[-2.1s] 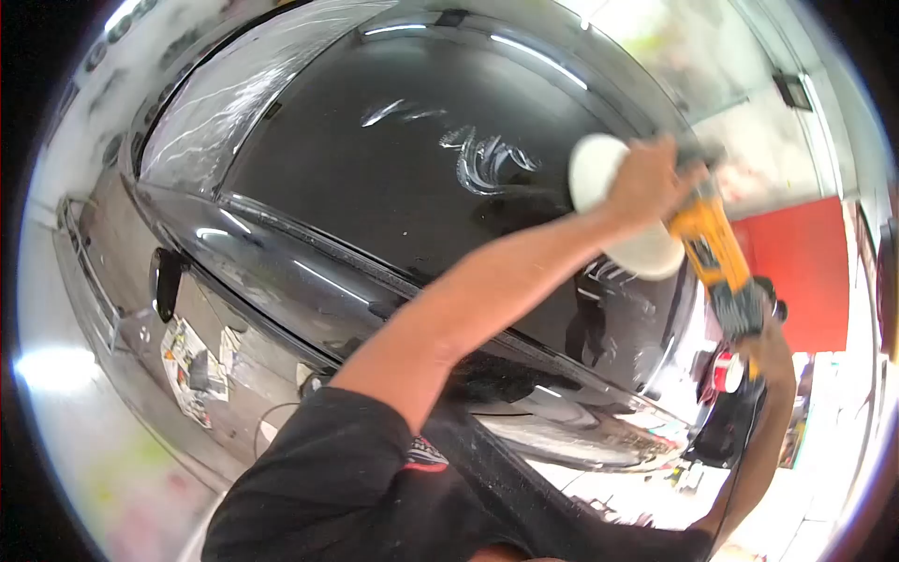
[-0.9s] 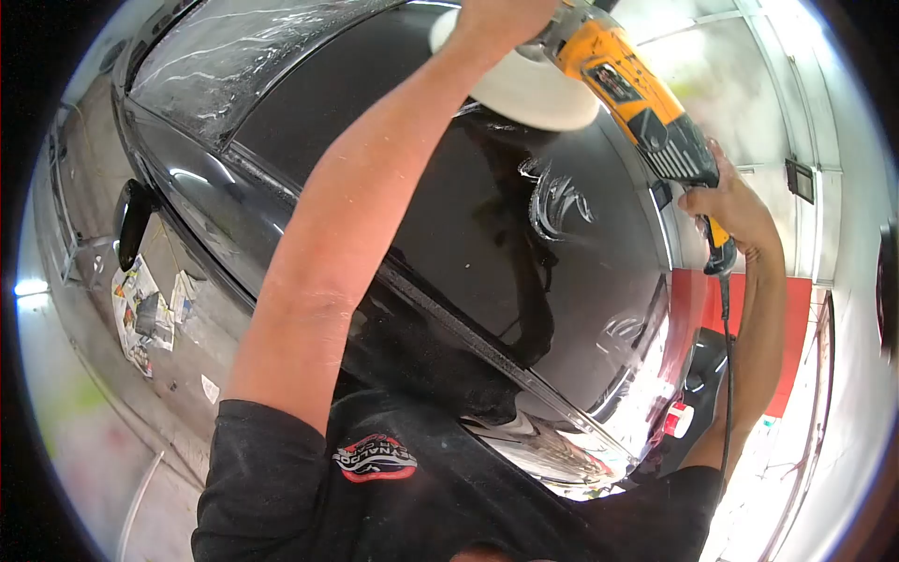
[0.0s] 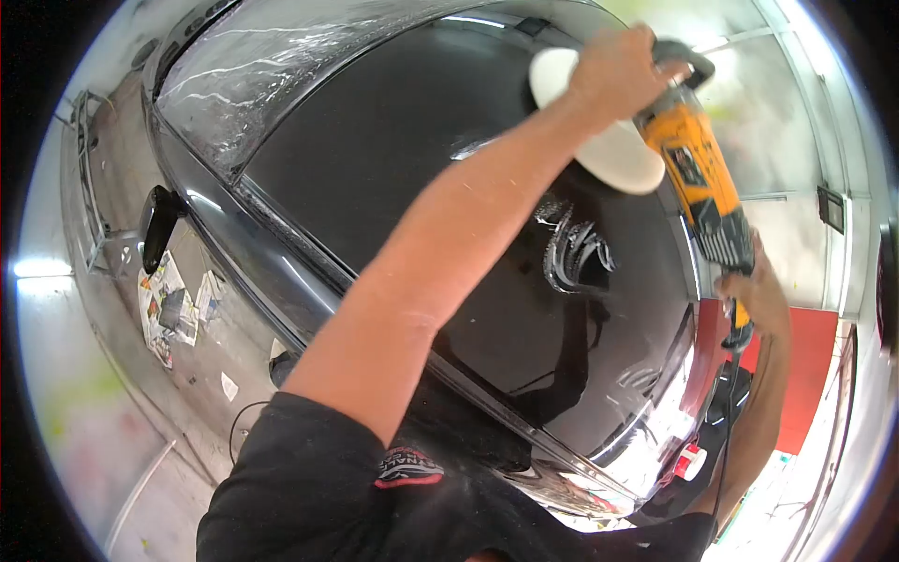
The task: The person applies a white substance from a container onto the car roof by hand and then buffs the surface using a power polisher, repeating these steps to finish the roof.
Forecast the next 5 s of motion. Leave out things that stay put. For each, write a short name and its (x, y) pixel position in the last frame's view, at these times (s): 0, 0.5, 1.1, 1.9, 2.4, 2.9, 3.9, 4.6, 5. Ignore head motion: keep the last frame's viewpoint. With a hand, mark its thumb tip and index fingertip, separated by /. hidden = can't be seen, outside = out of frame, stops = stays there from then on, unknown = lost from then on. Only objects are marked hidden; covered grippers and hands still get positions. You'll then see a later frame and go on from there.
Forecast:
yellow power polisher with white pad: (684, 152) (575, 45) (572, 37) (641, 234) (725, 394) (597, 264) (714, 177) (609, 6) outside
left hand: (687, 75)/(641, 58) outside outside (601, 157)/(533, 143) (750, 340)/(717, 317) (500, 95)/(463, 90) (724, 98)/(682, 86) outside outside
right hand: (726, 288)/(734, 230) (672, 163)/(682, 100) (705, 170)/(713, 103) (726, 374)/(756, 277) (718, 502)/(755, 438) (651, 470)/(712, 356) (734, 322)/(746, 267) (700, 84)/(711, 58) (693, 101)/(694, 56)

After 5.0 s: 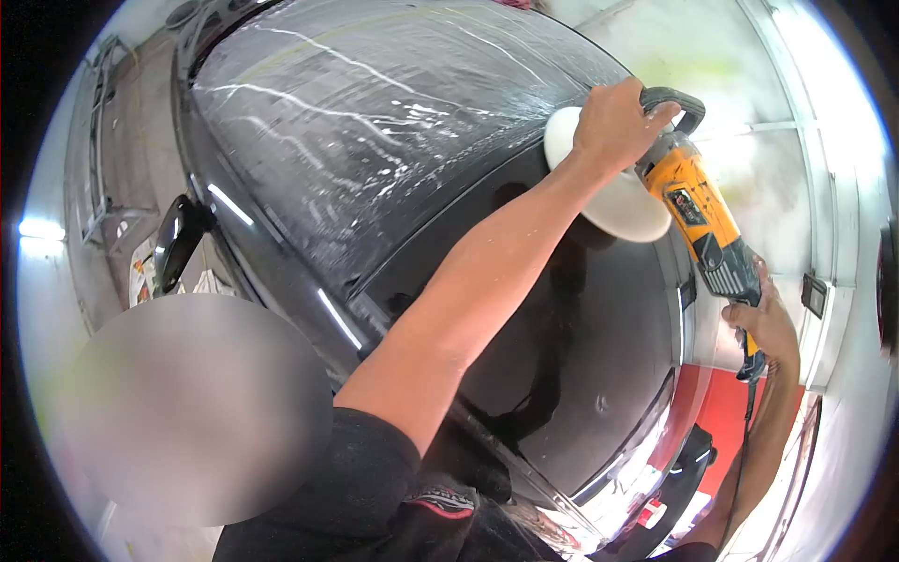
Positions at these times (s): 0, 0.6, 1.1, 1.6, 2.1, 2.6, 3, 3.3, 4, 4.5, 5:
yellow power polisher with white pad: (681, 190) (604, 416) (648, 531) (637, 534) (578, 510) outside outside (442, 543) outside (622, 557) (581, 424)
left hand: (674, 113)/(640, 114) (509, 369)/(474, 345) (673, 525)/(655, 504) (651, 534)/(628, 505) (551, 546)/(520, 487) outside/(610, 561) outside outside/(313, 496) outside (638, 557)/(617, 532) (544, 385)/(505, 316)
right hand: (732, 315)/(745, 258) (644, 508)/(685, 426) outside/(657, 545) outside/(669, 540) (622, 549)/(670, 492) outside outside outside/(601, 522) outside outside (627, 537)/(688, 457)

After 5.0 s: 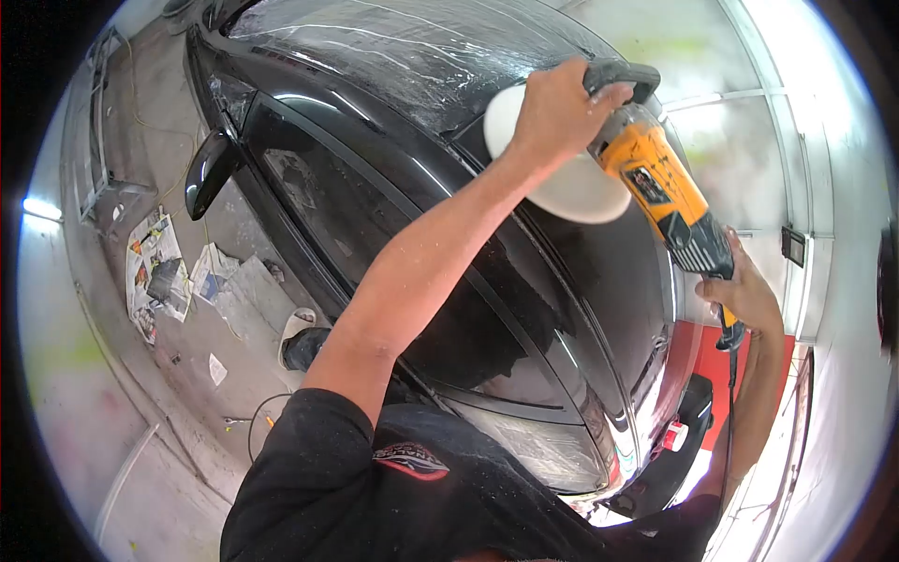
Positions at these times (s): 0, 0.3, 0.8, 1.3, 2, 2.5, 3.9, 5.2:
yellow power polisher with white pad: (645, 166) (662, 189) (661, 121) (656, 98) (627, 153) (667, 108) (710, 336) (710, 307)
left hand: (628, 95)/(597, 85) (650, 125)/(604, 117) (640, 64)/(616, 67) (647, 52)/(624, 52) (599, 129)/(568, 117) (662, 70)/(639, 56) (730, 312)/(727, 294) (721, 282)/(710, 261)
right hand: (705, 295)/(716, 235) (713, 305)/(721, 243) (713, 216)/(714, 178) (705, 181)/(705, 152) (680, 266)/(676, 200) (687, 183)/(691, 157) (688, 413)/(703, 384) (691, 388)/(713, 348)

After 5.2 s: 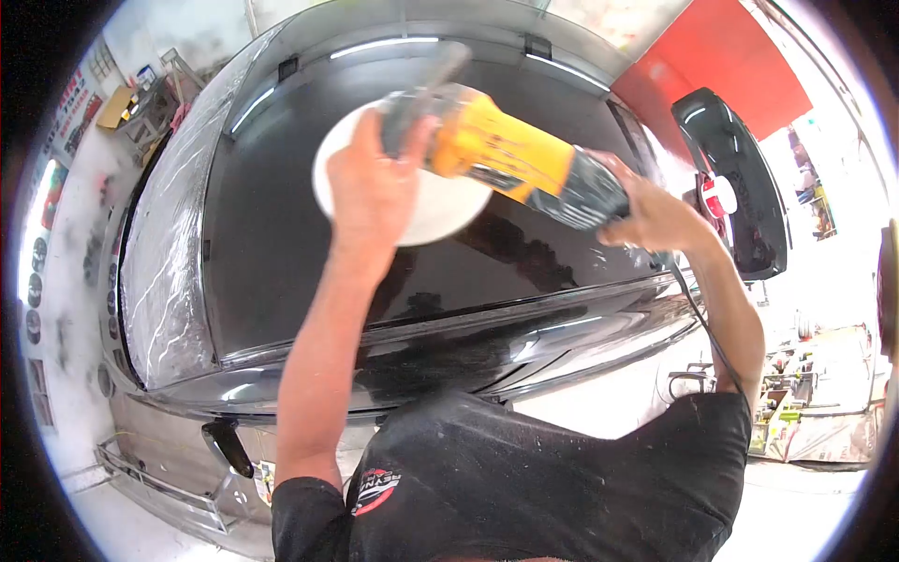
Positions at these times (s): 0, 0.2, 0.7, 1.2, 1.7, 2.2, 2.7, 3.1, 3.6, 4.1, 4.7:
yellow power polisher with white pad: (485, 145) (615, 200) (669, 195) (421, 116) (426, 144) (667, 202) (388, 170) (309, 256) (693, 282) (549, 328) (237, 384)
left hand: (432, 122)/(395, 124) (600, 166)/(570, 142) (660, 157)/(631, 145) (346, 86)/(323, 108) (364, 123)/(328, 145) (659, 170)/(624, 158) (300, 167)/(278, 186) (225, 288)/(231, 306) (690, 273)/(656, 261) (471, 404)/(427, 377) (187, 429)/(187, 414)
right hand: (606, 234)/(582, 150) (674, 299)/(673, 226) (728, 281)/(728, 224) (580, 150)/(547, 84) (579, 172)/(543, 95) (724, 278)/(718, 220) (568, 194)/(534, 109) (492, 239)/(450, 133) (735, 343)/(735, 284) (687, 348)/(669, 257) (377, 377)/(314, 250)

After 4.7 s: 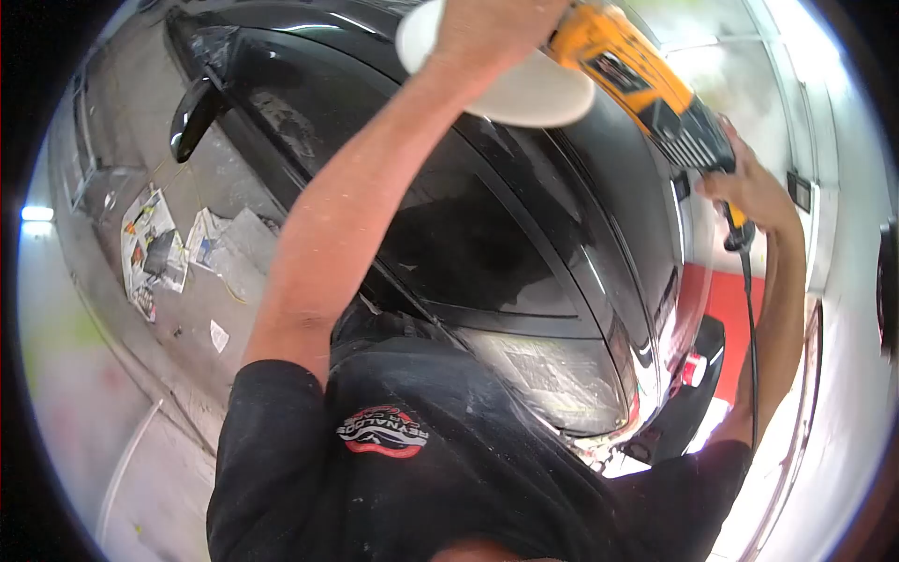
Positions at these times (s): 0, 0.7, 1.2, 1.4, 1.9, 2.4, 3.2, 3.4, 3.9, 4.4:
yellow power polisher with white pad: (611, 56) (706, 372) (708, 390) (715, 366) (734, 286) (713, 351) (704, 376) (720, 334) (730, 247) (725, 276)
left hand: outside (729, 351)/(716, 326) (730, 373)/(724, 352) (738, 346)/(732, 328) (750, 270)/(742, 253) (734, 338)/(730, 319) (729, 361)/(726, 345) (739, 317)/(735, 303) (744, 225)/(736, 195) (743, 251)/(743, 224)
right hand: (706, 190)/(710, 124) (685, 442)/(708, 406) (681, 458)/(698, 430) (690, 428)/(706, 404) (723, 342)/(730, 324) (685, 407)/(699, 392) (674, 430)/(682, 421) (697, 388)/(709, 374) (714, 304)/(725, 283) (697, 323)/(707, 308)

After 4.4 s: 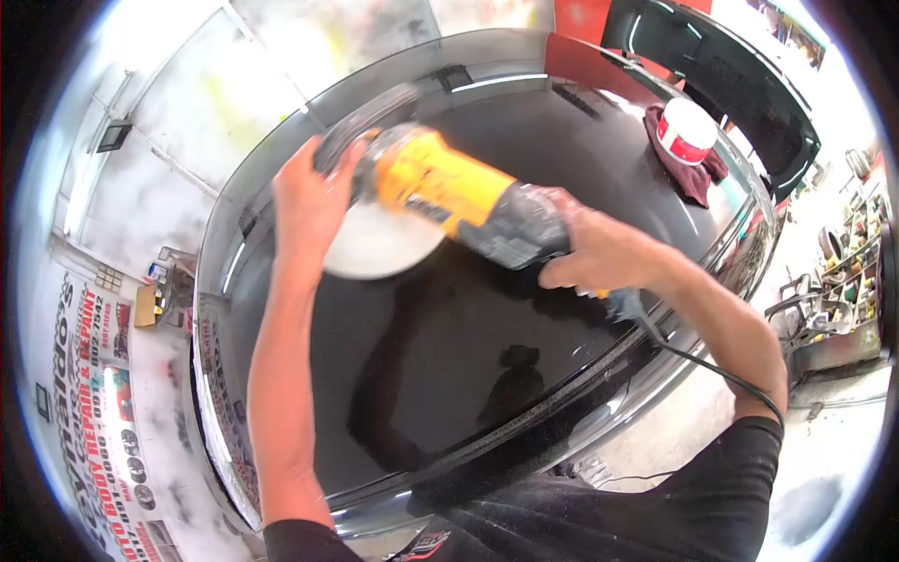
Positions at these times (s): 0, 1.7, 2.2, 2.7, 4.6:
yellow power polisher with white pad: (435, 183) (573, 191) (369, 230) (256, 319) (336, 267)
left hand: (364, 145)/(321, 148) (503, 95)/(484, 95) (286, 195)/(282, 209) (195, 314)/(199, 319) (241, 288)/(254, 289)
right hand: (549, 276)/(535, 198) (626, 302)/(637, 225) (469, 314)/(465, 236) (346, 376)/(336, 299) (454, 336)/(435, 228)

